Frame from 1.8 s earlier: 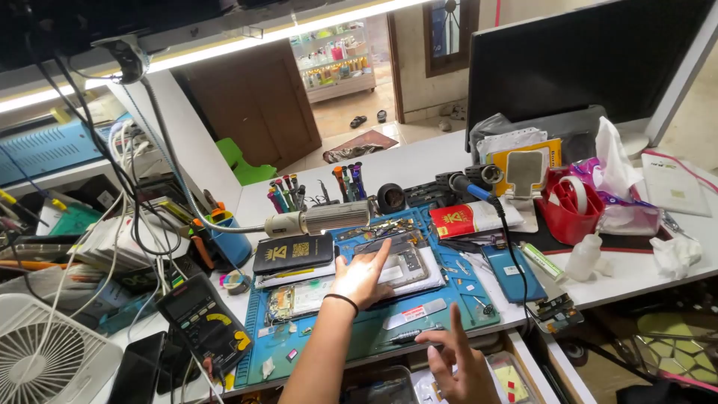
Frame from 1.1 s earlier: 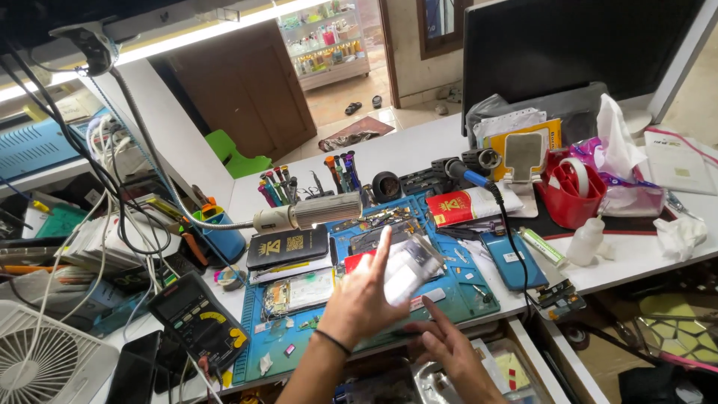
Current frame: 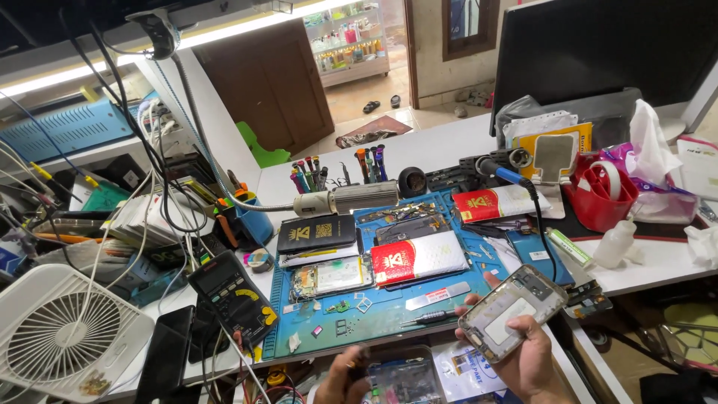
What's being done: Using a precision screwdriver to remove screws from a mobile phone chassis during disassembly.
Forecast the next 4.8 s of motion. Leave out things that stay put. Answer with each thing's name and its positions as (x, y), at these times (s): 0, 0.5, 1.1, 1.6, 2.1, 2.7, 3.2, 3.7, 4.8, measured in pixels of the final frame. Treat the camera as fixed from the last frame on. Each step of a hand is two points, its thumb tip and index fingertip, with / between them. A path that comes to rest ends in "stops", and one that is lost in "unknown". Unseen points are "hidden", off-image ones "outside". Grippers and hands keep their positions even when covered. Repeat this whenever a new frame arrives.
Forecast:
gold phone chassis: (513, 313) (463, 316) (450, 312) (460, 309) (455, 312) (456, 312) (461, 307) stops
orange and black electric screwdriver: (357, 373) (360, 356) (341, 350) (350, 351) (351, 351) (351, 354) (374, 368) (408, 383) (402, 384)
left hand: (368, 377)/(360, 346) (349, 348)/(353, 327) (354, 377)/(342, 324) (363, 380)/(343, 326) (380, 379)/(335, 322) (381, 380)/(337, 324) (392, 385)/(374, 351) (427, 403)/(413, 359) (414, 393)/(407, 357)
right hand: (507, 322)/(489, 273) (445, 334)/(441, 296) (437, 331)/(441, 309) (445, 332)/(443, 304) (440, 337)/(438, 304) (443, 336)/(441, 299) (444, 331)/(450, 289) stops

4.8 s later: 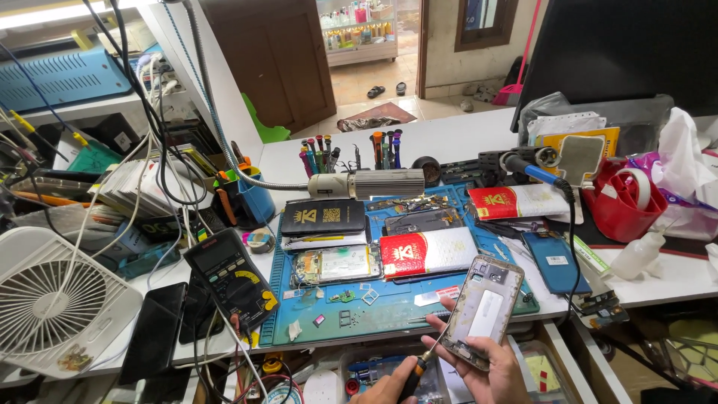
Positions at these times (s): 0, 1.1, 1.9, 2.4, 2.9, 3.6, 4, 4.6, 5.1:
gold phone chassis: (482, 311) (474, 317) stops
right hand: (468, 339)/(470, 293) (459, 347)/(454, 305) (454, 350)/(457, 305) stops

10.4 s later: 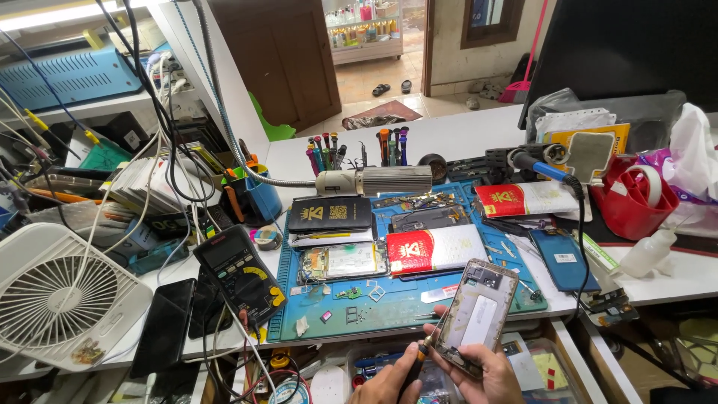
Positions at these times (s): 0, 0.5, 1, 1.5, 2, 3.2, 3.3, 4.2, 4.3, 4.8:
gold phone chassis: (476, 316) (473, 317) (463, 321) (457, 323) (454, 325) (448, 330) stops
orange and black electric screwdriver: (412, 373) (410, 373) (406, 368) (405, 365) (404, 364) (402, 363) (401, 362) (394, 360) (388, 356) (396, 365)
left hand: (420, 380)/(416, 340) (418, 380)/(415, 341) (415, 374)/(409, 336) (412, 373)/(407, 333) (411, 369)/(405, 332) (410, 370)/(402, 331) (409, 369)/(402, 330) (403, 363)/(394, 328) (394, 361)/(389, 325) (406, 370)/(398, 331)
right hand: (460, 348)/(461, 301) (459, 351)/(454, 305) (450, 355)/(453, 310) (448, 359)/(449, 311) (446, 362)/(443, 315) (442, 367)/(449, 324) (439, 367)/(447, 326) (438, 375)/(435, 316) (432, 378)/(426, 323) (437, 370)/(442, 324)

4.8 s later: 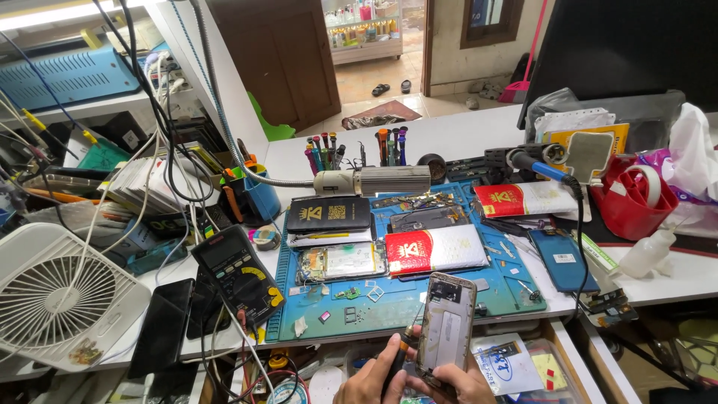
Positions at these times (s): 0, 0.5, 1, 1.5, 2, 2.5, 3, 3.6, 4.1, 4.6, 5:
gold phone chassis: (445, 330) (441, 331) (433, 338) (433, 337) (440, 332) (444, 328) (438, 330) (432, 334) (460, 323) (502, 308) (488, 313)
orange and black electric screwdriver: (395, 365) (395, 361) (390, 358) (390, 358) (395, 359) (395, 360) (394, 358) (388, 355) (396, 364) (407, 381) (406, 376)
left hand: (406, 370)/(398, 331) (402, 368)/(396, 328) (399, 360)/(389, 325) (397, 360)/(389, 325) (402, 366)/(393, 328) (403, 368)/(395, 328) (402, 365)/(394, 326) (395, 361)/(387, 323) (404, 372)/(397, 331) (413, 392)/(413, 349) (414, 387)/(411, 343)
right hand: (436, 370)/(441, 324) (435, 373)/(434, 326) (426, 381)/(429, 337) (426, 381)/(431, 336) (433, 374)/(432, 323) (437, 371)/(436, 324) (433, 373)/(436, 330) (429, 377)/(428, 332) (450, 344)/(443, 311) (481, 328)/(501, 287) (464, 334)/(468, 293)

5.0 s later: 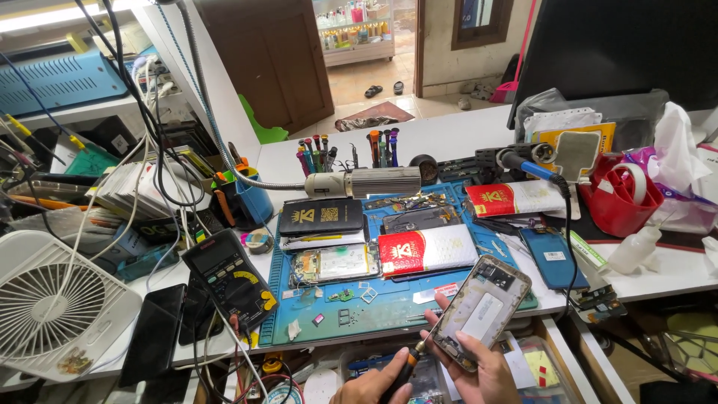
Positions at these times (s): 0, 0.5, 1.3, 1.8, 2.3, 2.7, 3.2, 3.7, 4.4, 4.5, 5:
gold phone chassis: (482, 311) (488, 309) (503, 305) (500, 306) (492, 308) stops
left hand: (410, 386)/(406, 343) (408, 388)/(408, 346) (414, 397)/(417, 357) (410, 391)/(410, 349) (411, 385)/(409, 344) (409, 391)/(408, 346) (409, 391)/(409, 348) (398, 379)/(396, 339) (409, 389)/(408, 347) stops
right hand: (458, 332)/(462, 292) (464, 329)/(480, 287) (480, 322)/(499, 282) (477, 323)/(493, 280) (472, 326)/(486, 284) (476, 325)/(490, 283) (477, 325)/(487, 283) (474, 326)/(485, 284) (476, 325)/(489, 282) (476, 325)/(492, 283) (473, 326)/(486, 284)

